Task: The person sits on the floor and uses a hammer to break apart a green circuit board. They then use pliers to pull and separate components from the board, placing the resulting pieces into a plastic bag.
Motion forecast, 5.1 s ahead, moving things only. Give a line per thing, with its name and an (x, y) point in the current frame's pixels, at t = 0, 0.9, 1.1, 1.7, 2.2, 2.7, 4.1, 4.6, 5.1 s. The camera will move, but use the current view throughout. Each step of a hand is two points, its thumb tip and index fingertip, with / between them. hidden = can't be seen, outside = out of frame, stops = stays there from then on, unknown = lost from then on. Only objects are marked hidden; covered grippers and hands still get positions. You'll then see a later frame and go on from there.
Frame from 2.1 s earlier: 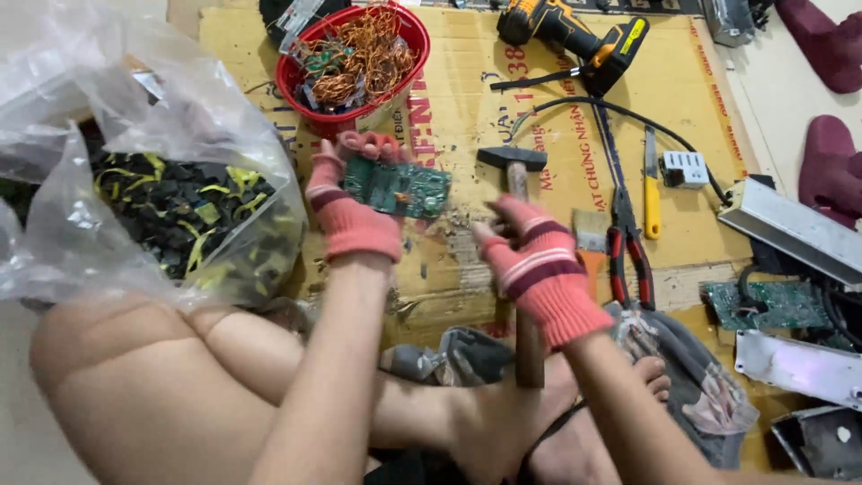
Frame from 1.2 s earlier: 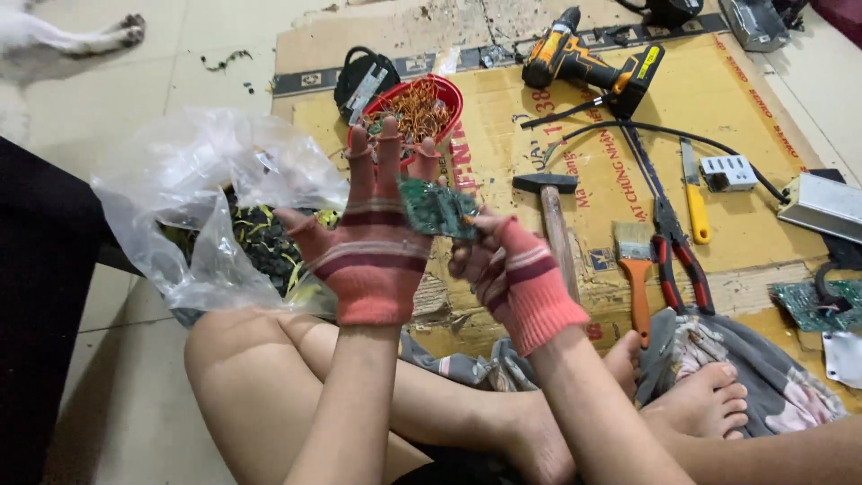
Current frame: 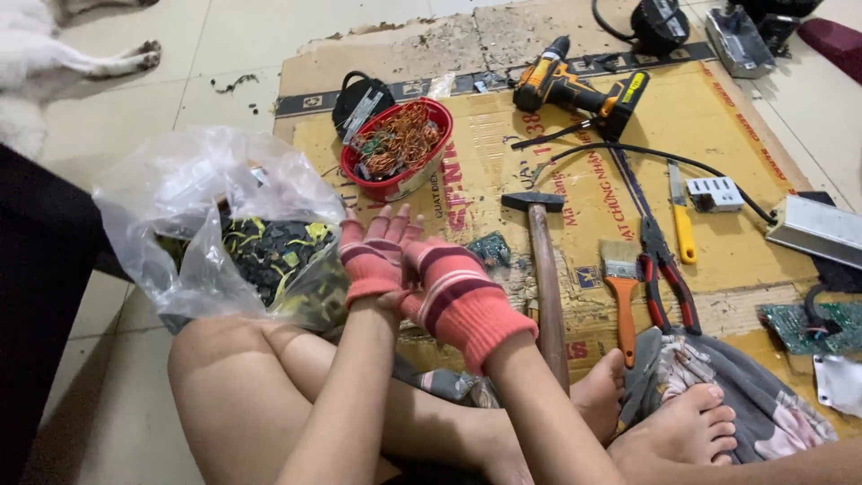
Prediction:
small green circuit board with gray back: (485, 252) (459, 262) (458, 263) (463, 262) (419, 279) (468, 291) (380, 285) (373, 293) (372, 303)
red and black pliers: (661, 269) (661, 269) (661, 269) (661, 269) (661, 269) (661, 269) (663, 308) (696, 259) (500, 227)
left hand: (348, 214)/(387, 207) (388, 280)/(403, 277) (380, 268)/(403, 278) (372, 269)/(404, 276) (388, 273)/(405, 277) (493, 311)/(481, 282) (378, 292)/(382, 286) (390, 276)/(403, 290) (396, 288)/(397, 294)
right hand: (389, 302)/(395, 284) (448, 312)/(456, 254) (450, 306)/(456, 251) (467, 278)/(478, 230) (382, 279)/(395, 262) (476, 276)/(467, 256) (630, 327)/(648, 338) (674, 264)/(666, 291) (482, 277)/(481, 258)

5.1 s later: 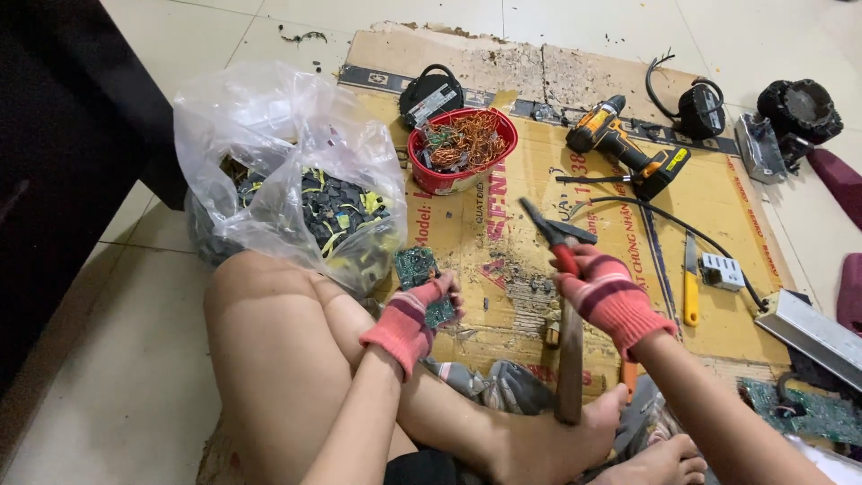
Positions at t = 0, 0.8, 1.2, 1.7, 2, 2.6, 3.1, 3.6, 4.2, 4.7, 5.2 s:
small green circuit board with gray back: (423, 283) (428, 282) (421, 276) (432, 270) (448, 272) (460, 283) (456, 294) (450, 291) (417, 269) (457, 287) (476, 293)
red and black pliers: (558, 245) (503, 261) (508, 256) (506, 250) (512, 260) (522, 288) (514, 302) (517, 291) (523, 274) stops
wooden-handled hammer: (571, 323) (571, 323) (571, 323) (571, 323) (571, 323) (571, 323) (571, 323) (571, 323) (571, 323) (581, 306) (636, 285)
left hand: (456, 274)/(453, 280) (445, 271)/(452, 298) (448, 275)/(443, 290) (473, 281)/(459, 289) (487, 290)/(462, 282) (487, 306)/(472, 301) (482, 322)/(469, 323) (453, 304)/(440, 313) (378, 236)/(444, 259) (473, 296)/(455, 268) (482, 289)/(469, 264)
right hand: (550, 284)/(545, 268) (534, 297)/(526, 268) (539, 307)/(524, 259) (525, 305)/(514, 256) (532, 307)/(525, 272) (526, 319)/(541, 299) (513, 330)/(537, 317) (538, 320)/(546, 297) (546, 268)/(546, 268) (570, 328)/(592, 313) (617, 327)/(620, 316)

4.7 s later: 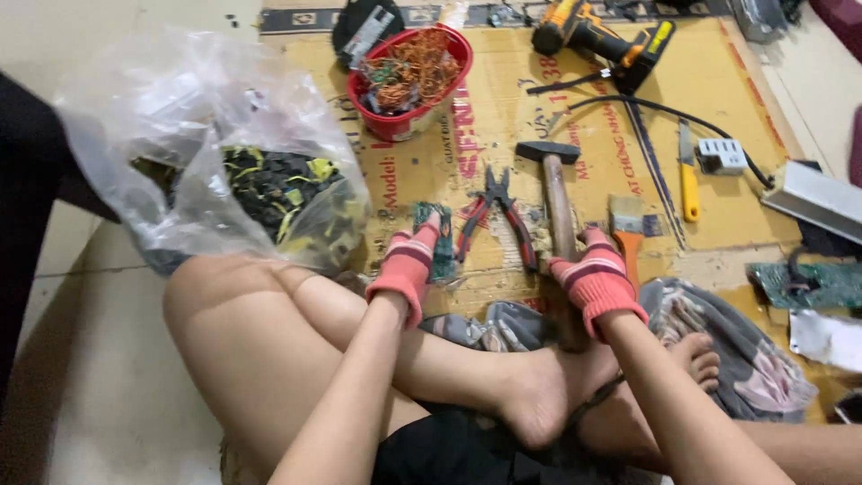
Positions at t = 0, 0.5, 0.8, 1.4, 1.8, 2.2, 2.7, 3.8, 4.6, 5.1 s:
small green circuit board with gray back: (432, 240) (452, 243) (447, 244) (435, 239) (444, 239) (445, 236) (449, 234) (448, 238) (445, 234) (453, 231)
red and black pliers: (497, 213) (497, 213) (497, 213) (518, 214) (560, 221) stops
wooden-handled hammer: (562, 236) (620, 200) (635, 219) stops
short screwdriver with yellowish handle: (546, 257) (546, 257) (545, 230) (527, 227) (489, 276) (476, 266) (488, 258) (464, 284) (469, 254) (510, 259)
left hand: (450, 247)/(427, 219) (456, 238)/(439, 213) (443, 273)/(428, 233) (433, 262)/(420, 232) (444, 258)/(431, 237) (443, 257)/(431, 236) (445, 257)/(432, 232) (445, 260)/(433, 235) (445, 258)/(428, 236) (456, 244)/(443, 229)
right hand: (557, 259)/(580, 237) (607, 247)/(610, 233) (513, 235)/(512, 224) (501, 235)/(505, 224) (486, 285)/(489, 268) (466, 286)/(472, 279) (477, 266)/(476, 252) (467, 300)/(467, 291) (459, 260)/(462, 259) (503, 267)/(512, 257)

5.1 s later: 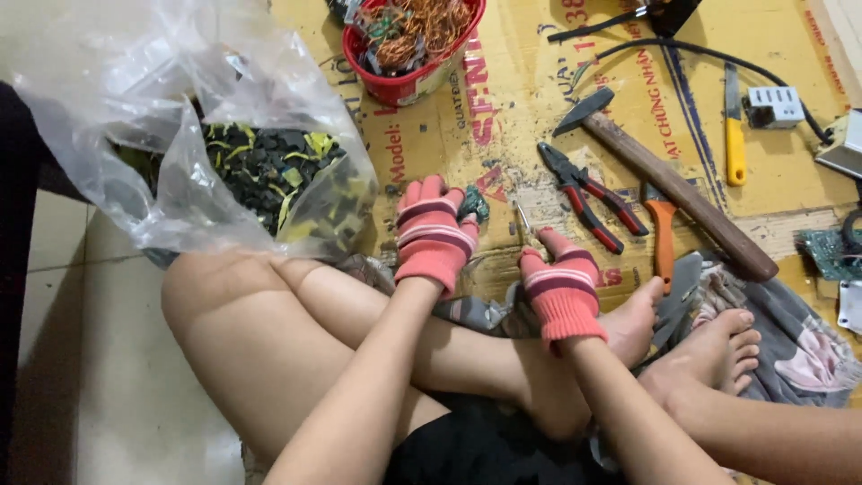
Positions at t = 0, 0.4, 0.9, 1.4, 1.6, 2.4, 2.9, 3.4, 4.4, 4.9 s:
small green circuit board with gray back: (469, 207) (482, 205) (458, 214) (459, 213) (456, 216) (456, 214) (454, 216) (454, 215) (483, 234) (477, 241)
short screwdriver with yellowish handle: (529, 233) (537, 226) (530, 213) (491, 252) (476, 256) (464, 251) (465, 239) (472, 250) (556, 205) (545, 223)
left hand: (473, 222)/(458, 205) (487, 220)/(478, 206) (369, 215)/(358, 196) (455, 244)/(429, 208) (447, 248)/(430, 213) (440, 248)/(431, 219) (440, 249)/(430, 220) (439, 250)/(430, 222) (449, 248)/(446, 207) (469, 265)/(465, 227)
right hand: (525, 247)/(534, 234) (534, 236)/(541, 223) (528, 225)/(534, 212) (490, 265)/(486, 246) (479, 271)/(476, 261) (464, 281)/(464, 271) (462, 265)/(463, 262) (472, 270)/(473, 267) (554, 219)/(560, 203) (542, 241)/(545, 218)

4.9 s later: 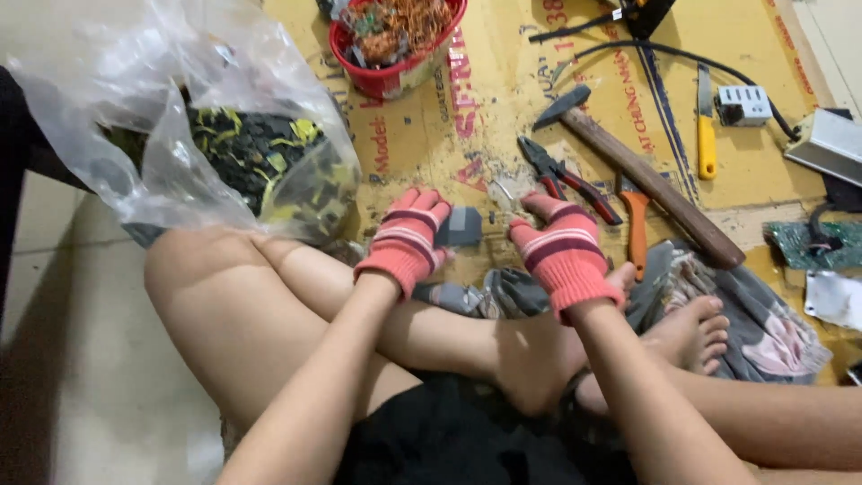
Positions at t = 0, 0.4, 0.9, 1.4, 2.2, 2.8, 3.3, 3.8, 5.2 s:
small green circuit board with gray back: (455, 226) (450, 213) (460, 204) (466, 201) stops
short screwdriver with yellowish handle: (517, 207) (496, 229) (507, 218) (516, 245) (501, 241) (481, 240) (475, 237) (469, 239) (467, 223)
left hand: (448, 251)/(444, 214) (443, 240)/(430, 205) (470, 254)/(433, 212) (463, 239)/(464, 168) (452, 240)/(460, 158) (454, 239)/(461, 159) (455, 239)/(460, 159) (455, 239)/(460, 161) (451, 236)/(456, 165)
right hand: (514, 224)/(519, 203) (499, 244)/(500, 222) (509, 236)/(514, 216) (518, 258)/(519, 242) (506, 263)/(502, 245) (483, 253)/(481, 251) (473, 264)/(477, 252) (472, 246)/(475, 239) (481, 233)/(481, 237)

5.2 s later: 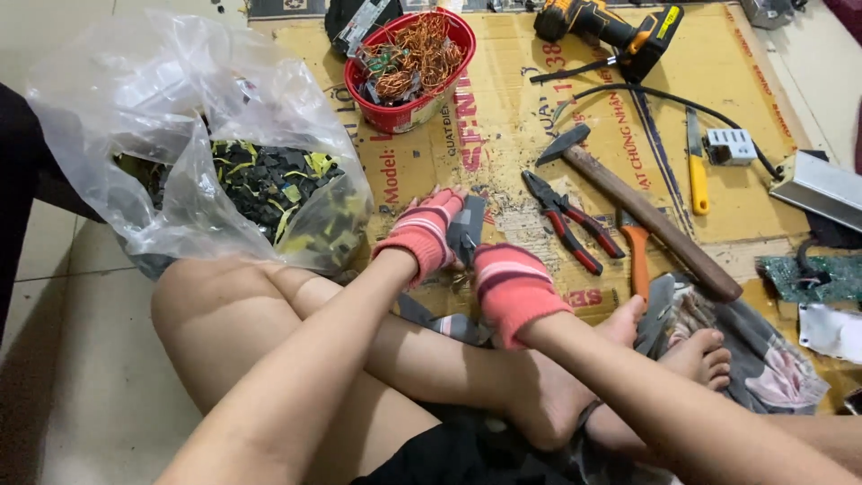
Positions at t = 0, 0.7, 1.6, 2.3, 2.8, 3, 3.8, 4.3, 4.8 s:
short screwdriver with yellowish handle: (474, 253) (470, 255) (534, 259) (492, 279) (483, 273) (483, 274) (500, 256) (493, 263) (491, 266)
right hand: (488, 263)/(488, 267) (475, 280)/(473, 290) (491, 264)/(495, 266) (497, 294)/(502, 278) (489, 288)/(492, 276) (486, 293)/(489, 281) (514, 279)/(500, 257) (498, 295)/(490, 271) (498, 297)/(496, 275)

